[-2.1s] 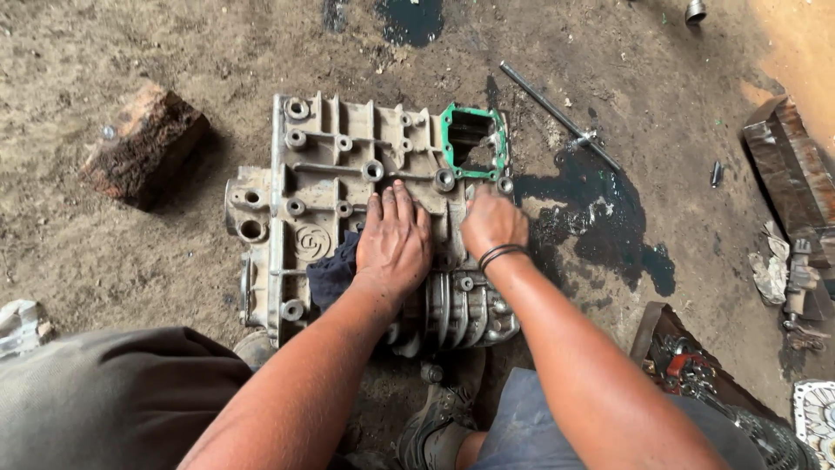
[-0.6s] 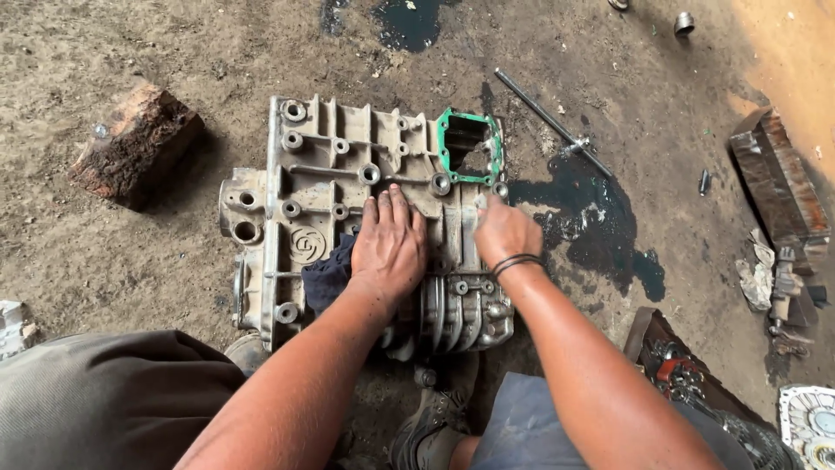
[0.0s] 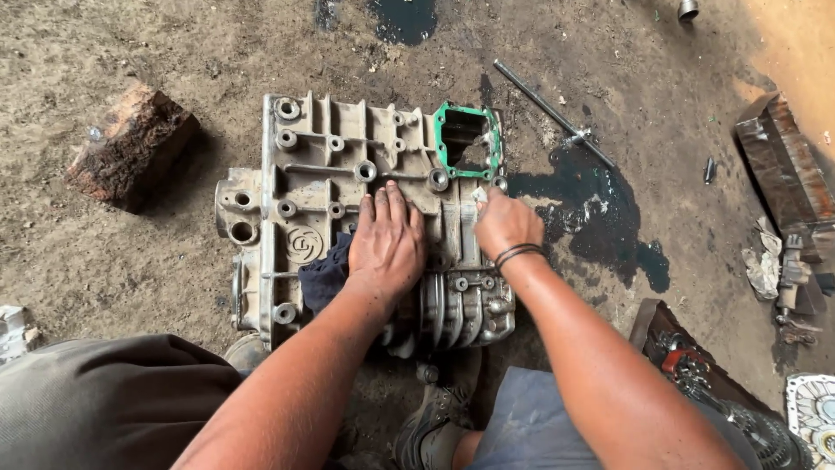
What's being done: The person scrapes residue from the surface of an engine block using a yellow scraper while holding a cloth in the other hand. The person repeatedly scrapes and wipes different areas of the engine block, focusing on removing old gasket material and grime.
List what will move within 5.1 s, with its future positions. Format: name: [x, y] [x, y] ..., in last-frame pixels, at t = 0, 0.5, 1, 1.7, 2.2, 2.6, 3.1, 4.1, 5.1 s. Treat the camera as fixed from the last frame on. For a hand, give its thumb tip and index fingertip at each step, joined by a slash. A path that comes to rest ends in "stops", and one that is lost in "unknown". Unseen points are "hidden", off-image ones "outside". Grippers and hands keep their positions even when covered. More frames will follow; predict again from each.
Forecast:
right hand: [491, 215]/[490, 203] [482, 201]/[480, 201] [478, 208]/[479, 207] [492, 219]/[489, 201] [476, 212]/[473, 205] [483, 212]/[484, 204] [477, 212]/[482, 193] [481, 215]/[477, 203] [478, 197]/[478, 199]

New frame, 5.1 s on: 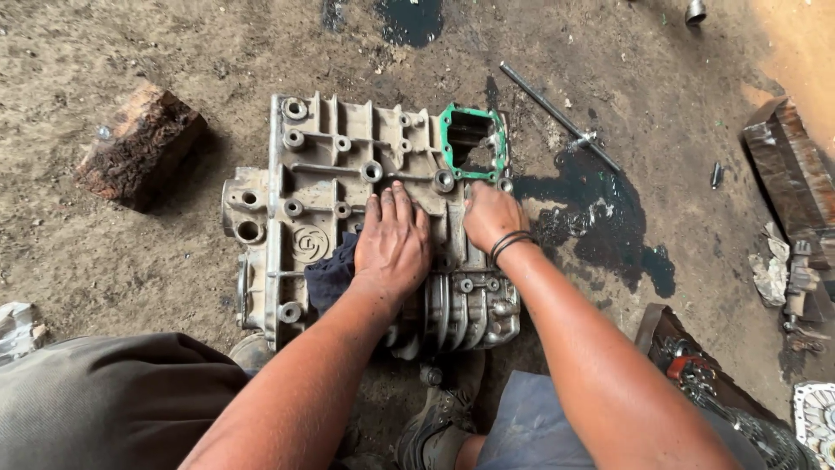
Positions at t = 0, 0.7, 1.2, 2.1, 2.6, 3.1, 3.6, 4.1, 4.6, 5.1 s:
yellow scraper blade: hidden hidden hidden [481, 197] [525, 295] [526, 292] [526, 292] [512, 290] [509, 290] [504, 288]

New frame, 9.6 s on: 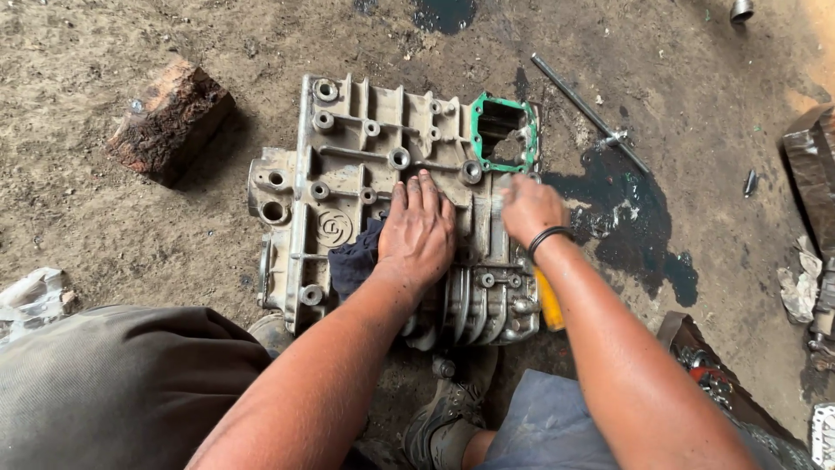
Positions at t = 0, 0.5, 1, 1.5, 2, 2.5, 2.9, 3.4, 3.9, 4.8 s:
yellow scraper blade: [544, 285] [529, 203] [498, 194] [498, 263] [488, 280] [497, 210] [492, 223] [485, 222] [480, 232] hidden
right hand: [500, 191]/[507, 190] [535, 216]/[526, 185] [517, 217]/[503, 184] [501, 222]/[501, 183] [487, 241]/[492, 195] [506, 226]/[504, 184] [500, 236]/[490, 207] [499, 241]/[491, 209] [491, 251]/[488, 216] [495, 225]/[491, 198]

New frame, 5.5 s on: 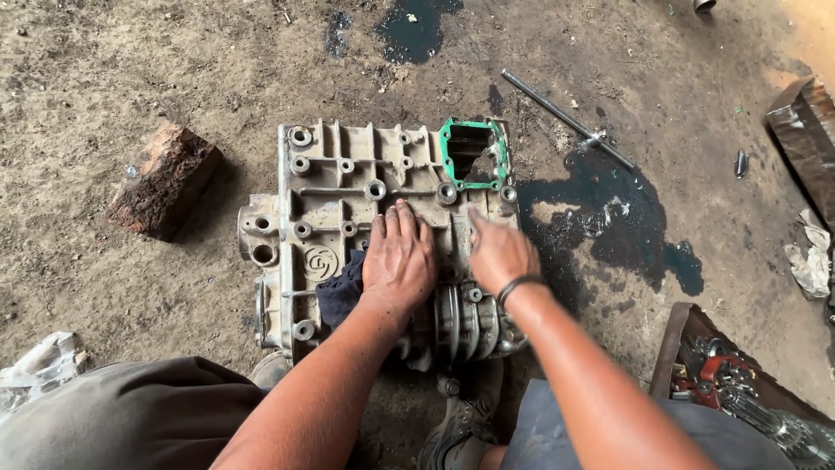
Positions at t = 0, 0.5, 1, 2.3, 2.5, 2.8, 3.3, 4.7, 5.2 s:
yellow scraper blade: hidden [475, 234] [525, 284] [486, 266] [494, 263] [487, 273] [485, 277] [473, 272] [490, 282]
right hand: [488, 236]/[473, 207] [478, 245]/[475, 217] [487, 229]/[488, 206] [470, 203]/[474, 216] [478, 206]/[485, 216] [468, 205]/[476, 212] [467, 204]/[472, 203] [468, 199]/[471, 199] [482, 206]/[481, 206]

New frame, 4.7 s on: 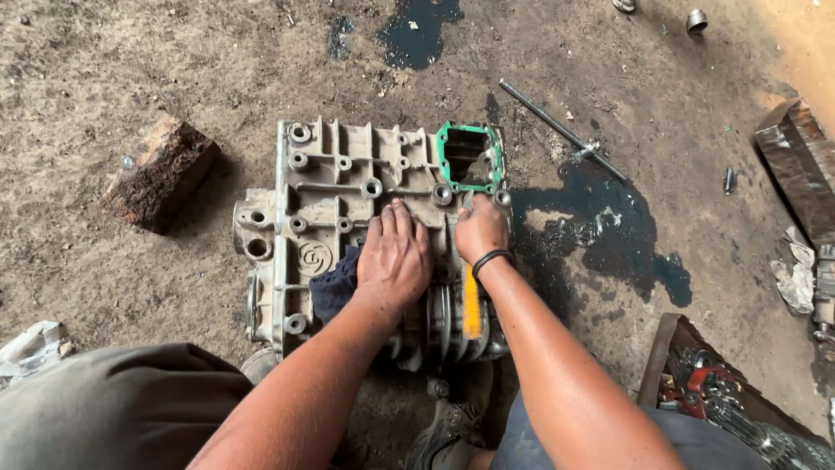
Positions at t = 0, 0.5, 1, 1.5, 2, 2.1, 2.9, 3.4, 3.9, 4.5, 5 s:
yellow scraper blade: [470, 281] [487, 292] [559, 214] hidden hidden hidden hidden hidden hidden [488, 218] [479, 203]
right hand: [468, 209]/[472, 209] [482, 216]/[481, 216] [480, 205]/[490, 210] [490, 198]/[484, 205] [482, 193]/[480, 199] [474, 207]/[479, 213] [477, 200]/[479, 213] [487, 204]/[484, 205] [483, 223]/[477, 216] [484, 226]/[488, 213] [489, 213]/[494, 222]

